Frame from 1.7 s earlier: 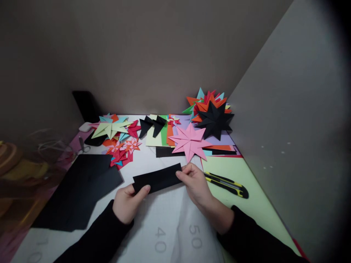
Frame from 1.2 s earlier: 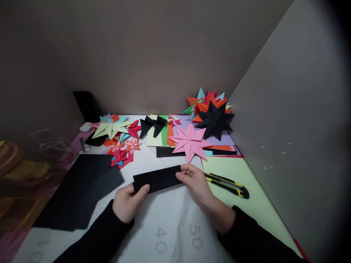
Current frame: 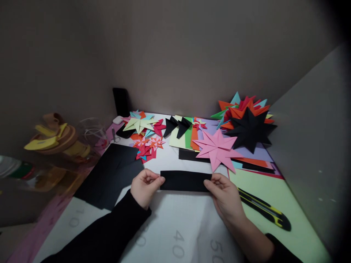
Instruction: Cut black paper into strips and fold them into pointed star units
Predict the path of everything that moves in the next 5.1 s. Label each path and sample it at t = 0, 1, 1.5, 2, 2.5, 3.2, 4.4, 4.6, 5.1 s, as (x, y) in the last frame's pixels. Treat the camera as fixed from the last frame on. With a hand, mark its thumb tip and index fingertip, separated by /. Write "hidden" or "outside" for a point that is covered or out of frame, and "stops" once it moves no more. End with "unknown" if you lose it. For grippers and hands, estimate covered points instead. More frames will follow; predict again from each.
small black origami paper: (186, 181) (184, 180) (181, 184) stops
left hand: (163, 178)/(156, 179) (163, 177)/(155, 178) (164, 181)/(160, 168) (161, 181)/(160, 175) (165, 186)/(179, 181) (174, 184)/(176, 185) (169, 188)/(177, 182) (171, 187)/(178, 181) (160, 188)/(179, 179)
right hand: (205, 181)/(209, 180) (205, 178)/(208, 178) (200, 182)/(203, 175) (199, 184)/(194, 178) (195, 191)/(181, 186) (166, 209)/(157, 194) (162, 209)/(160, 203) (161, 211)/(160, 206) (191, 212)/(186, 206)

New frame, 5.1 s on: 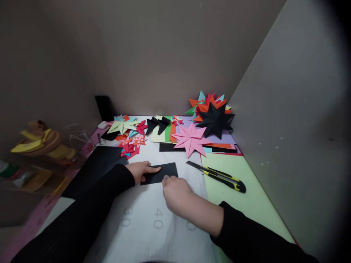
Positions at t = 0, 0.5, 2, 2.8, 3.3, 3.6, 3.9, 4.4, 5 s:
small black origami paper: (160, 174) (159, 173) (163, 172) (157, 173) (153, 169) (151, 168) stops
left hand: (143, 179)/(160, 169) (144, 181)/(151, 163) (151, 178)/(153, 177) (142, 169)/(147, 158) (142, 179)/(150, 173) (142, 187)/(147, 179) (143, 188)/(148, 182) (146, 192)/(150, 188) (147, 190)/(153, 183)
right hand: (169, 193)/(165, 190) (180, 172)/(175, 163) (176, 176)/(168, 172) (165, 189)/(155, 184) (167, 186)/(156, 179) (157, 187)/(146, 181) (159, 187)/(152, 187) (159, 172)/(160, 176) (159, 170)/(160, 173)

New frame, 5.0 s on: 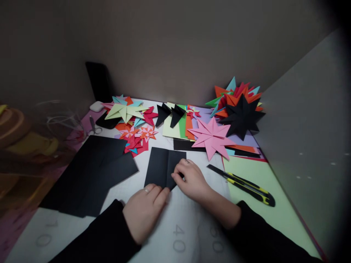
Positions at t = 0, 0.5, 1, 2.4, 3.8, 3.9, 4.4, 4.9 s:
left hand: (162, 200)/(168, 190) (165, 205)/(169, 191) (163, 202)/(167, 197) (165, 200)/(170, 183) (153, 197)/(170, 185) (154, 198)/(169, 185) (159, 200)/(168, 187) (159, 199)/(168, 187)
right hand: (175, 173)/(176, 178) (175, 172)/(177, 177) (176, 173)/(177, 177) (174, 173)/(175, 177) (173, 172)/(175, 176) (173, 172)/(175, 176) (173, 171)/(175, 172) (179, 195)/(173, 182)

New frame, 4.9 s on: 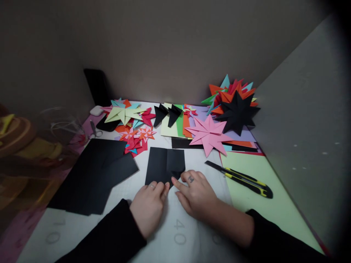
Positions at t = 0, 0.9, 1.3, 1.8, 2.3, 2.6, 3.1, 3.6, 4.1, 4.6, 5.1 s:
left hand: (160, 197)/(168, 184) (160, 187)/(171, 185) (141, 182)/(155, 172) (136, 179)/(148, 162) (151, 185)/(158, 188) (154, 187)/(160, 187) (162, 175)/(158, 180) (161, 174)/(157, 178) (161, 174)/(157, 178) (160, 173)/(157, 177) (157, 175)/(150, 173)
right hand: (178, 191)/(172, 179) (166, 219)/(162, 196) (180, 191)/(173, 186) (176, 192)/(169, 177) (177, 194)/(169, 180) (178, 199)/(169, 187) (180, 201)/(170, 192) (180, 199)/(172, 191) (180, 198)/(169, 188) (179, 204)/(169, 192) (182, 203)/(167, 195)

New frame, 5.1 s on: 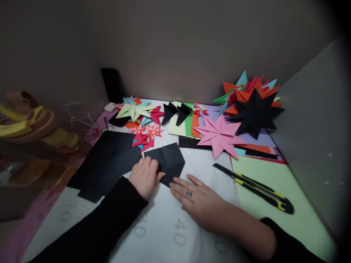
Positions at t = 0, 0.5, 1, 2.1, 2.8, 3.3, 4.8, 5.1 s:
small black origami paper: (167, 162) (165, 164) (165, 165) (165, 165) (165, 165) (170, 164) (187, 199) (185, 191)
left hand: (162, 172)/(155, 170) (150, 168)/(148, 165) (161, 203)/(159, 179) (159, 200)/(150, 176) (160, 192)/(152, 174) (165, 176)/(170, 159) (168, 171)/(168, 161) (162, 168)/(161, 161)
right hand: (185, 203)/(170, 194) (183, 209)/(169, 193) (183, 210)/(169, 196) (183, 204)/(172, 193) (181, 196)/(175, 173) (191, 211)/(192, 170) (194, 201)/(182, 188) (216, 190)/(197, 166)

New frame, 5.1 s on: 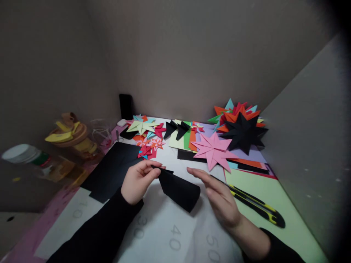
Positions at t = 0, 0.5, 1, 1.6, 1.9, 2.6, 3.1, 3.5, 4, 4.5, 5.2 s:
small black origami paper: (179, 190) (190, 172) (195, 168) (190, 166) (166, 147) (192, 146) (188, 146) (183, 151) (177, 172) (175, 173) (172, 180)
left hand: (162, 170)/(161, 165) (178, 146)/(178, 149) (179, 145)/(180, 146) (186, 154)/(186, 153) (157, 128)/(154, 137) (167, 141)/(172, 130) (170, 143)/(172, 141) (177, 163)/(174, 156) (160, 193)/(170, 186) (166, 200)/(172, 196) (170, 207)/(173, 206)
right hand: (202, 188)/(189, 170) (187, 157)/(185, 162) (195, 149)/(198, 158) (192, 152)/(196, 160) (188, 158)/(192, 167) (204, 146)/(202, 138) (211, 142)/(202, 132) (202, 150)/(204, 136) (176, 191)/(169, 187) (181, 189)/(176, 188) (182, 179)/(183, 183)

